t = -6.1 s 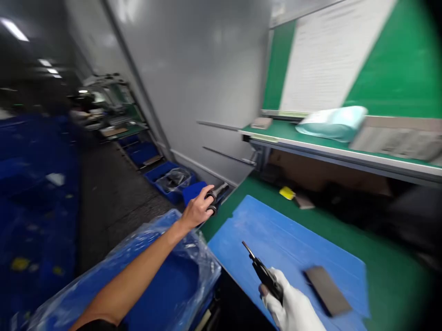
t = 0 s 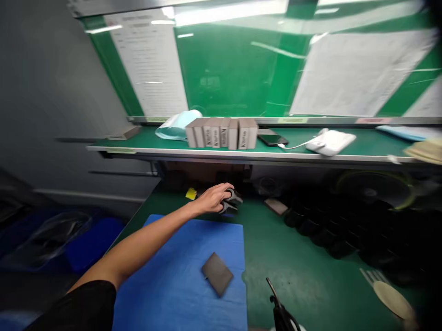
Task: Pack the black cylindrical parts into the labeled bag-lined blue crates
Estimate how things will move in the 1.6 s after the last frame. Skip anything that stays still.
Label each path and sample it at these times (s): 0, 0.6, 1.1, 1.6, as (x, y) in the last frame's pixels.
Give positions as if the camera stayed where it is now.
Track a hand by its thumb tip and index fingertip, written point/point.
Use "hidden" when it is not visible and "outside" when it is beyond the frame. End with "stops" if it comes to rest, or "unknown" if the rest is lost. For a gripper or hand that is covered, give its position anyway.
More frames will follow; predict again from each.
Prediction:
black air blow gun: (200, 309) (62, 289) (62, 259) (39, 290)
bunch of black cylindrical parts: (229, 200) (41, 272) (46, 263) (38, 253)
left hand: (210, 207)/(219, 207) (21, 292)/(49, 270) (26, 288)/(50, 267) (28, 270)/(38, 252)

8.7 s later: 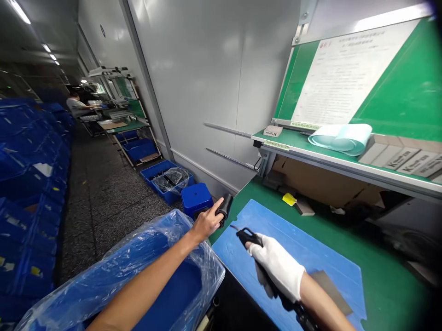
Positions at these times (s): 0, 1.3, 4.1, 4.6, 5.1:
black air blow gun: (250, 241) (277, 227) (340, 324) outside outside
bunch of black cylindrical parts: hidden hidden hidden (382, 225) (385, 237)
left hand: (216, 221)/(222, 223) (220, 221)/(220, 213) (266, 223)/(267, 225) (372, 221)/(379, 215) (392, 242)/(373, 234)
right hand: (254, 235)/(252, 238) (266, 240)/(265, 244) (334, 319)/(318, 323) outside outside

